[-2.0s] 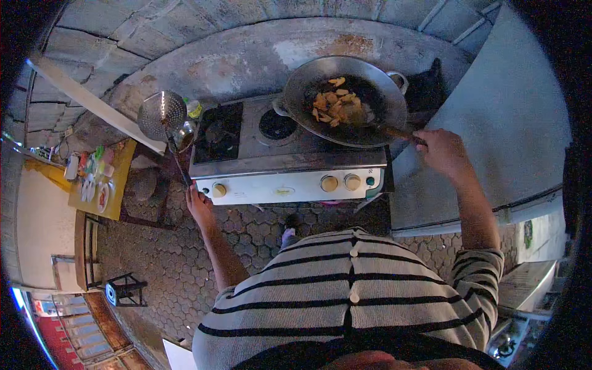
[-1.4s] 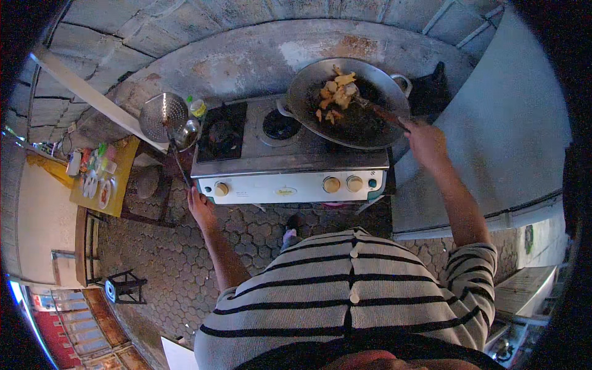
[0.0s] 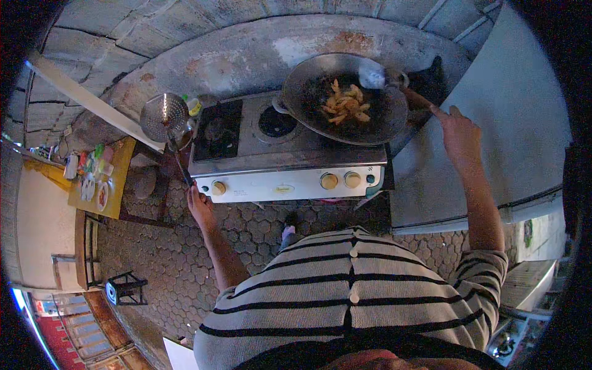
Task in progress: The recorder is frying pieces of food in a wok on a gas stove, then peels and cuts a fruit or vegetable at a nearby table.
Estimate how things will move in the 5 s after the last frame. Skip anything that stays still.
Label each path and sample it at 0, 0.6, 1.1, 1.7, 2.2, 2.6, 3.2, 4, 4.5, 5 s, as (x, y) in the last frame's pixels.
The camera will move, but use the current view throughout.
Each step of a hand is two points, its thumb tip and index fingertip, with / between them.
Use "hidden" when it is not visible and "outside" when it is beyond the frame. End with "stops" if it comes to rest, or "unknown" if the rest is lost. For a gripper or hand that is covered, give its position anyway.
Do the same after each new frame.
slotted metal spatula with wooden handle: (407, 92) (376, 114) (375, 103) (363, 104) (350, 113) (368, 101) (379, 103) (370, 121) (371, 144) (364, 135)
round perforated metal skimmer with dark handle: (170, 134) (176, 128) (173, 129) (173, 110) (162, 104) (167, 96) (161, 106) (166, 138) (172, 147) (175, 148)
left hand: (192, 188)/(196, 183) (195, 182)/(199, 179) (194, 182)/(197, 177) (186, 163)/(188, 158) (169, 155)/(173, 154) (171, 144)/(175, 142) (175, 151)/(177, 146) (174, 163)/(180, 160) (179, 167)/(185, 165) (181, 165)/(187, 163)
right hand: (449, 124)/(435, 106) (410, 138)/(407, 123) (420, 136)/(412, 118) (413, 143)/(401, 125) (392, 157)/(386, 138) (397, 147)/(393, 125) (415, 140)/(411, 124) (393, 162)/(388, 137) (408, 203)/(404, 171) (391, 183)/(387, 157)

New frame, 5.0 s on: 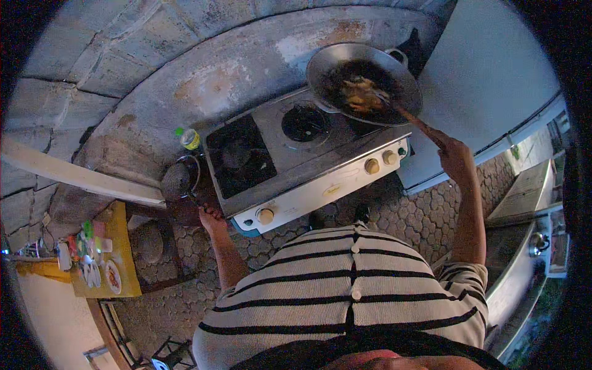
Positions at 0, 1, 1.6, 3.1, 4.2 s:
slotted metal spatula with wooden handle: (409, 117) (416, 115) (414, 105) (403, 95) (443, 102)
round perforated metal skimmer with dark handle: (186, 191) (191, 184) (188, 185) (189, 185) (212, 179)
left hand: (199, 207)/(205, 202) (204, 208)/(206, 203) (201, 208)/(207, 205) (212, 215)/(211, 203) (220, 230)/(217, 231)
right hand: (443, 150)/(434, 130) (455, 153)/(447, 132) (451, 143)/(442, 123) (433, 130)/(426, 110) (480, 124)/(475, 111)

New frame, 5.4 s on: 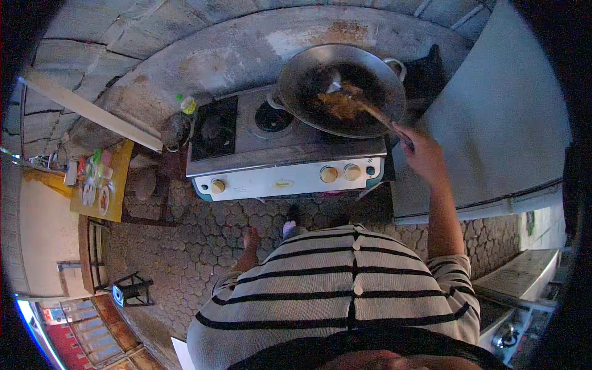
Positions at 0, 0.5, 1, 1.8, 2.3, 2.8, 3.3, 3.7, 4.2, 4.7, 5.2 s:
slotted metal spatula with wooden handle: (366, 107) (391, 116) (399, 129) (395, 130) (384, 126) (390, 116) (402, 126) (395, 115) (403, 120) (398, 121) (396, 106)
left hand: (258, 238)/(255, 239) (253, 231)/(250, 228) (257, 226)/(255, 224) (267, 226)/(266, 218) (269, 223)/(267, 216) (269, 228)/(268, 221) (267, 230)/(266, 224) (270, 223)/(269, 218) (270, 226)/(269, 220) unknown
right hand: (407, 145)/(400, 125) (427, 161)/(424, 139) (437, 165)/(432, 145) (434, 171)/(431, 150) (423, 167)/(420, 147) (424, 162)/(423, 141) (436, 168)/(433, 146) (430, 163)/(429, 143) (439, 164)/(434, 143) (438, 160)/(430, 141) (436, 152)/(428, 130)

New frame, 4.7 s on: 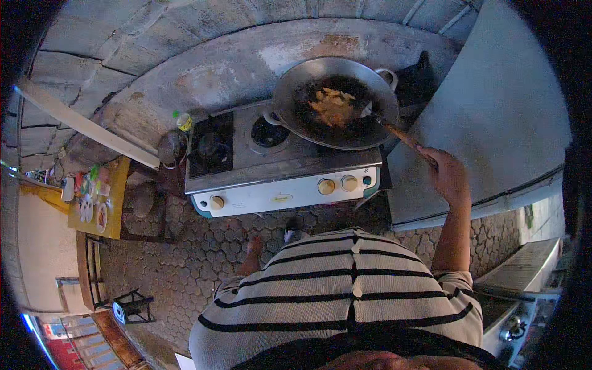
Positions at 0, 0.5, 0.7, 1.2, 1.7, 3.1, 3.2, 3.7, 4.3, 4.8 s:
slotted metal spatula with wooden handle: (394, 130) (391, 117) (387, 120) (375, 117) (396, 117) (390, 112) (377, 113) (356, 113) (386, 122) (362, 134)
right hand: (434, 166)/(425, 148) (432, 159)/(423, 138) (422, 158)/(415, 138) (414, 155)/(405, 137) (427, 155)/(423, 136) (415, 149)/(416, 132) (402, 147)/(403, 129) (383, 149)/(384, 132) (409, 167)/(414, 150) (382, 180)/(386, 168)

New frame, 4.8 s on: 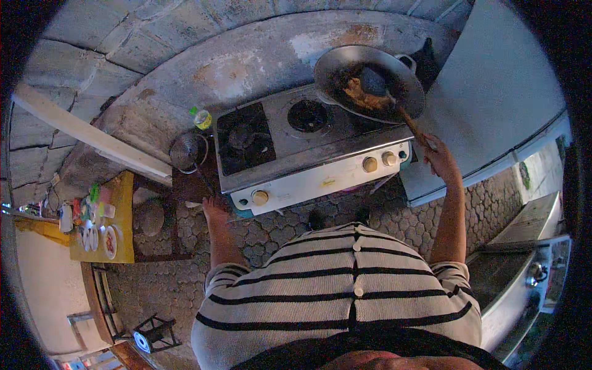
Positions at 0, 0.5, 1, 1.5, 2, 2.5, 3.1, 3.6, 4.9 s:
slotted metal spatula with wooden handle: (401, 111) (402, 117) (399, 120) (395, 115) (414, 97) (412, 105) (417, 99) (422, 88) (430, 94)
round perforated metal skimmer with dark handle: (193, 162) (198, 160) (190, 164) (191, 162) (176, 160) (188, 160) (186, 164) (190, 162) (219, 189)
left hand: (205, 196)/(217, 190) (206, 190)/(213, 187) (201, 185)/(209, 181) (193, 187)/(200, 188) (189, 189)/(193, 187) (204, 196)/(206, 194) (209, 197)/(206, 196) (220, 196)/(225, 195) (264, 230)/(264, 229)
right hand: (425, 149)/(424, 138) (429, 157)/(430, 144) (429, 147)/(427, 140) (429, 141)/(427, 134) (429, 126)/(428, 111) (435, 138)/(430, 120) (439, 137)/(438, 122) (443, 131)/(443, 123) (462, 114)/(454, 102)

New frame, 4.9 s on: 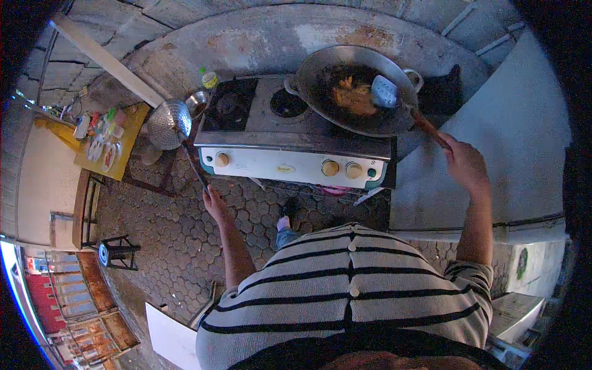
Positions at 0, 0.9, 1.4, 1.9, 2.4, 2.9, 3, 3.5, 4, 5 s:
slotted metal spatula with wooden handle: (414, 116) (389, 102) (417, 90) (392, 115) (387, 105) (394, 97) (409, 95) (388, 126) (385, 105) (423, 95)
round perforated metal skimmer with dark handle: (181, 139) (179, 139) (181, 125) (192, 115) (196, 111) (195, 112) (196, 112) (194, 117) (192, 117) (195, 113)
right hand: (448, 152)/(443, 134) (438, 135)/(425, 115) (449, 114)/(444, 101) (424, 126)/(422, 122) (415, 129)/(414, 116) (443, 134)/(437, 115) (450, 130)/(445, 114) (424, 136)/(423, 128) (417, 131)/(416, 119) (459, 119)/(453, 106)

